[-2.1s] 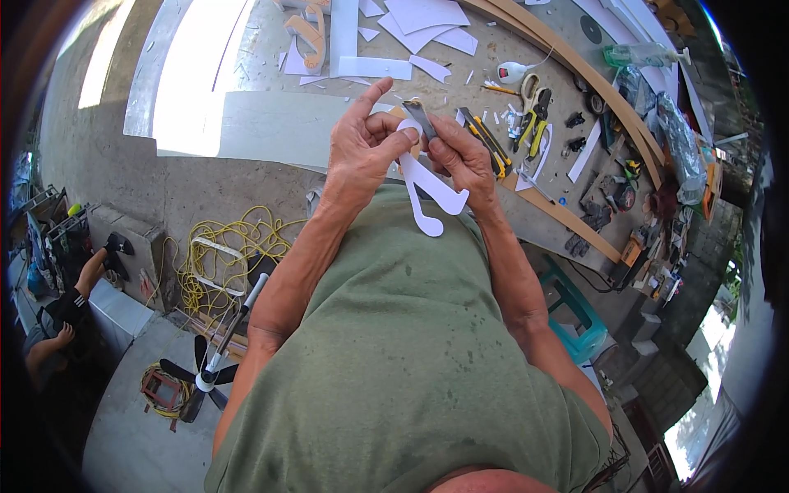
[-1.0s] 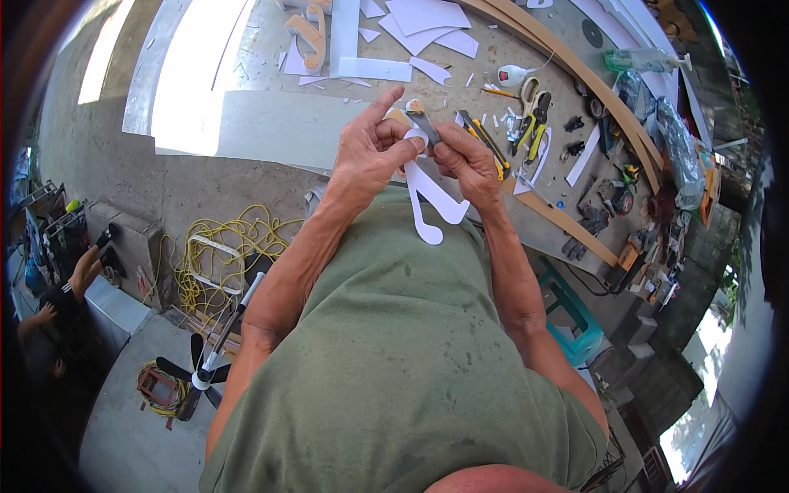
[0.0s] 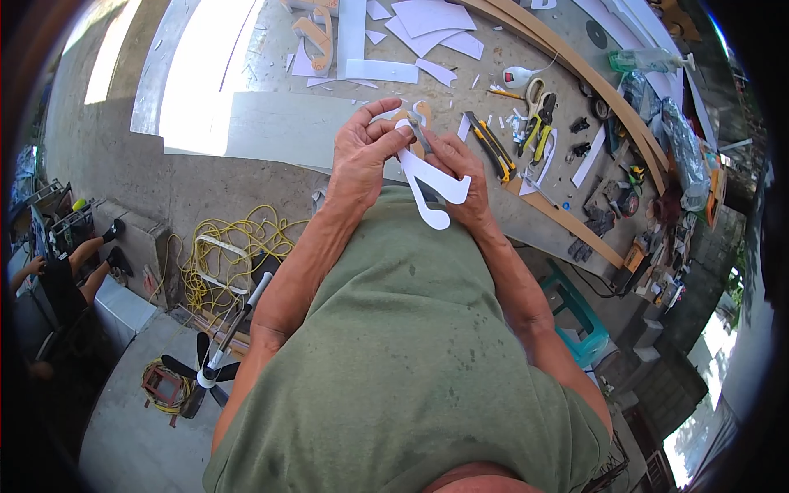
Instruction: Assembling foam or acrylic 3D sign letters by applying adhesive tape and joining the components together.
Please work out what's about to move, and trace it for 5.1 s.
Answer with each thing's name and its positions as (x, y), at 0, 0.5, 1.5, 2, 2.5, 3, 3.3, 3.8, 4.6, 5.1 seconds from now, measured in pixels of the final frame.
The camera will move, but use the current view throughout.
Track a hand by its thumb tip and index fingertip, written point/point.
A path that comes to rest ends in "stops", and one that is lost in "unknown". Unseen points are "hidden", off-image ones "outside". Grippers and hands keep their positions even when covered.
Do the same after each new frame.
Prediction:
flat white letter y cutout: (423, 174) (422, 172) (430, 168) (417, 173) (415, 175) (409, 162) (414, 167) (410, 163) (365, 111) (363, 116)
3D letter y with white sides and brown face: (414, 121) (414, 121) (414, 121) (414, 121) (414, 121) (414, 121) (414, 121) (414, 121) (414, 137) (404, 124)
gray utility knife: (422, 138) (431, 142) (423, 125) (421, 139) (419, 119) (429, 133) (419, 125) (413, 135) (467, 144) (467, 144)
left hand: (408, 133)/(398, 104) (411, 133)/(399, 103) (411, 132)/(411, 125) (406, 130)/(406, 121) (411, 129)/(411, 119) (397, 113)/(398, 102) (402, 121)/(403, 110) (393, 118)/(395, 112) (329, 111)/(329, 108) (320, 131)/(339, 132)
right hand: (426, 158)/(419, 128) (436, 160)/(433, 129) (428, 148)/(423, 116) (427, 157)/(420, 128) (426, 143)/(421, 113) (433, 149)/(427, 121) (427, 140)/(423, 108) (414, 151)/(408, 116) (416, 151)/(436, 122) (404, 132)/(420, 119)

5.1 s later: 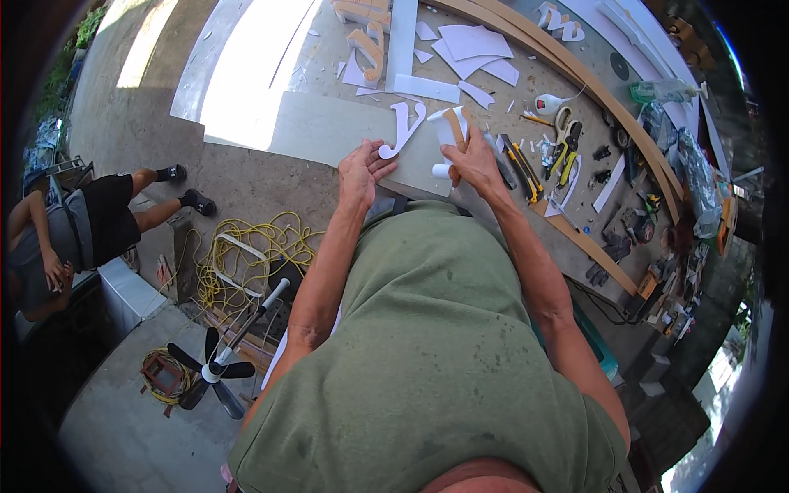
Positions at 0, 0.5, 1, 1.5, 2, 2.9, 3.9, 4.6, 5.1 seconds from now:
flat white letter y cutout: (403, 131) (410, 128) (436, 124) (427, 146) (422, 152) (372, 140) (366, 141) (366, 141) (357, 145)
3D letter y with white sides and brown face: (452, 137) (453, 137) (455, 145) (455, 145) (455, 145) (456, 138) (471, 144) (460, 139) (440, 136)
left hand: (364, 139)/(381, 142) (399, 158)/(394, 145) (412, 160)/(411, 142) (410, 123)/(411, 114) (401, 130)/(404, 125) (371, 157)/(367, 147) (315, 278)/(331, 282) (362, 172)/(347, 150) (376, 174)/(363, 164)
right hand: (445, 148)/(460, 137) (447, 147)/(467, 136) (445, 121)/(438, 124) (437, 139)/(434, 148) (433, 146)/(429, 153) (461, 146)/(465, 137) (461, 263)/(452, 260) (457, 161)/(487, 128) (446, 155)/(457, 131)

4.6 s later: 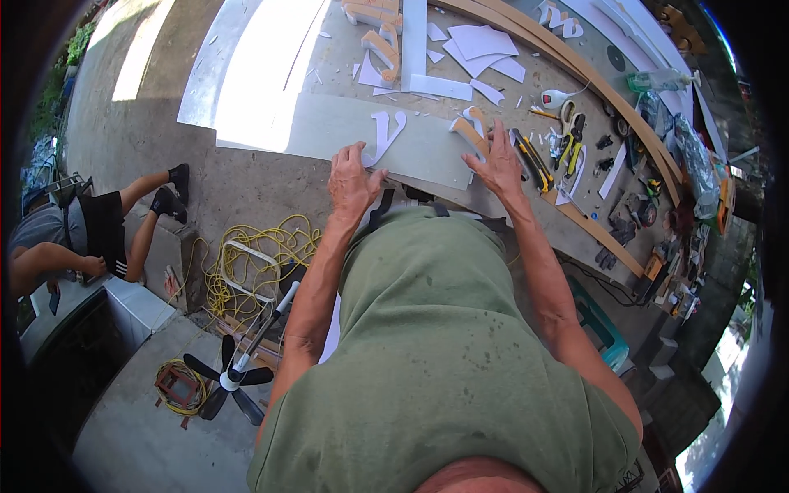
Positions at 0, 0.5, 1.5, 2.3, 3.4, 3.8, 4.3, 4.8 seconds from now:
flat white letter y cutout: (383, 138) (374, 144) (403, 149) (397, 155) hidden hidden hidden (398, 118)
3D letter y with white sides and brown face: (472, 134) (455, 132) (414, 130) (413, 139) (412, 141) (412, 141) (415, 151) (391, 129)
left hand: (380, 170)/(364, 148) (393, 171)/(379, 162) (419, 169)/(403, 163) (416, 161)/(385, 129) (403, 153)/(388, 125) (410, 154)/(391, 128) (400, 156)/(385, 123) (409, 131)/(390, 115)
right hand: (470, 155)/(496, 123) (461, 150)/(470, 127) (420, 155)/(422, 132) (428, 153)/(429, 131) (428, 154)/(426, 130) (429, 156)/(428, 133) (438, 160)/(428, 144) (429, 157)/(430, 128)

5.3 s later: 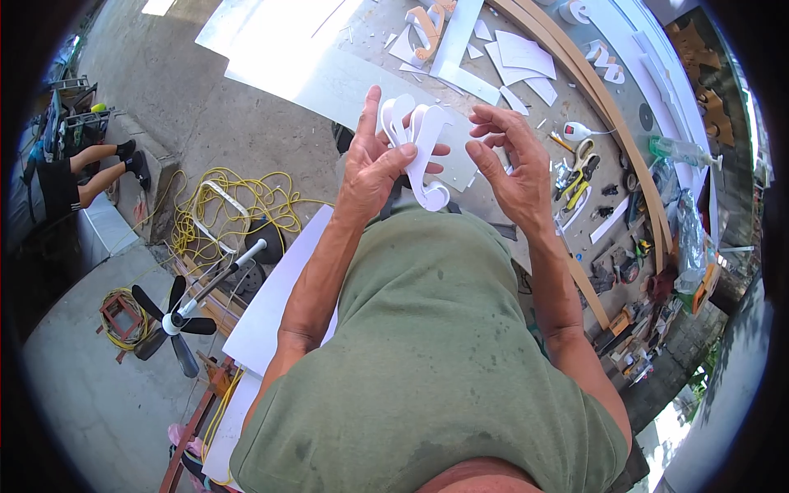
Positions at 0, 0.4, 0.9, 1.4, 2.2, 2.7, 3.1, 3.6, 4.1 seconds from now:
flat white letter y cutout: (420, 148) (437, 176) (437, 183) (430, 125) hidden hidden hidden hidden hidden
3D letter y with white sides and brown face: (413, 148) (432, 179) (432, 185) (418, 136) (464, 141) (446, 171) (444, 181) (448, 190) (449, 190)
left hand: (412, 146)/(376, 91) (429, 177)/(426, 115) (430, 173)/(434, 128) (427, 128)/(407, 101) (402, 133)/(421, 92) (384, 156)/(416, 110) (395, 169)/(428, 124) (404, 177)/(431, 132) (402, 185)/(434, 128)
right hand: (466, 148)/(478, 110) (467, 165)/(460, 136) (467, 168)/(459, 141) (432, 193)/(443, 150) (495, 172)/(463, 151) (465, 207)/(453, 171) (465, 213)/(462, 178) (472, 202)/(456, 181) (467, 196)/(468, 164)

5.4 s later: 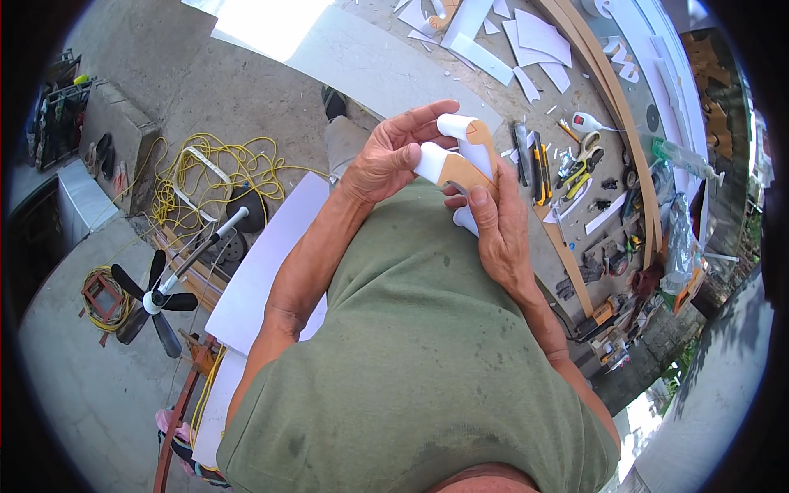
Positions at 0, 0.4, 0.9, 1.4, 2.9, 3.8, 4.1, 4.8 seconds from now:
3D letter y with white sides and brown face: (462, 166) (459, 173) (456, 183) (476, 164) (466, 198) (490, 204) (486, 204) (487, 142)
left hand: (413, 150)/(448, 104) (412, 157)/(450, 107) (413, 179)/(454, 116) (459, 206)/(454, 113) (442, 184)/(462, 133) (482, 193)/(484, 144) (480, 183)/(479, 140) (476, 113)/(468, 85)
right hand: (479, 185)/(480, 150) (476, 191)/(476, 153) (477, 202)/(463, 163) (485, 195)/(490, 147) (514, 166)/(484, 140) (539, 178)/(509, 144) (531, 178)/(510, 136) (487, 197)/(478, 170)

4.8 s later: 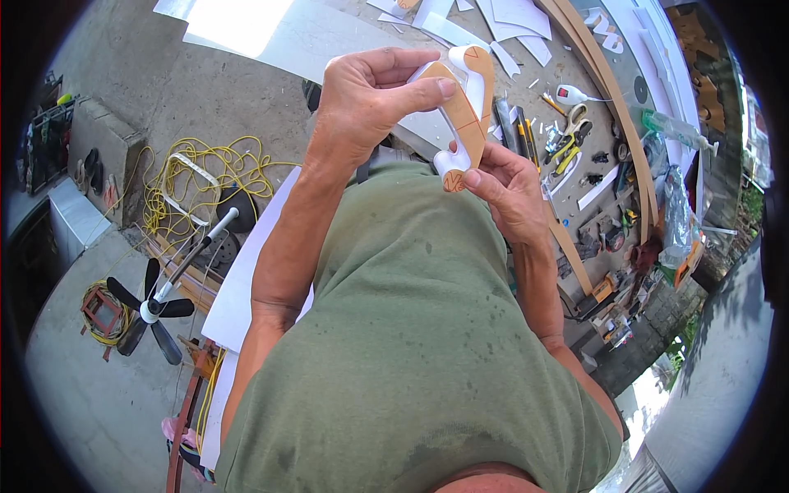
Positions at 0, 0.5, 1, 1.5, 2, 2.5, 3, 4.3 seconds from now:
3D letter y with white sides and brown face: (461, 116) (456, 106) (458, 101) (464, 103) (508, 113) (518, 107) (522, 102) (488, 185)
left hand: (445, 86)/(437, 59) (445, 77)/(436, 77) (443, 79)/(420, 57) (420, 44)/(428, 59) (484, 101)/(470, 52) (522, 94)/(501, 49) (535, 84)/(522, 61) (509, 194)/(487, 155)
right hand: (466, 173)/(456, 147) (473, 136)/(459, 142) (471, 145)/(457, 139) (482, 150)/(465, 141) (504, 175)/(487, 134) (491, 169)/(491, 127) (489, 157)/(491, 117) (536, 166)/(518, 136)

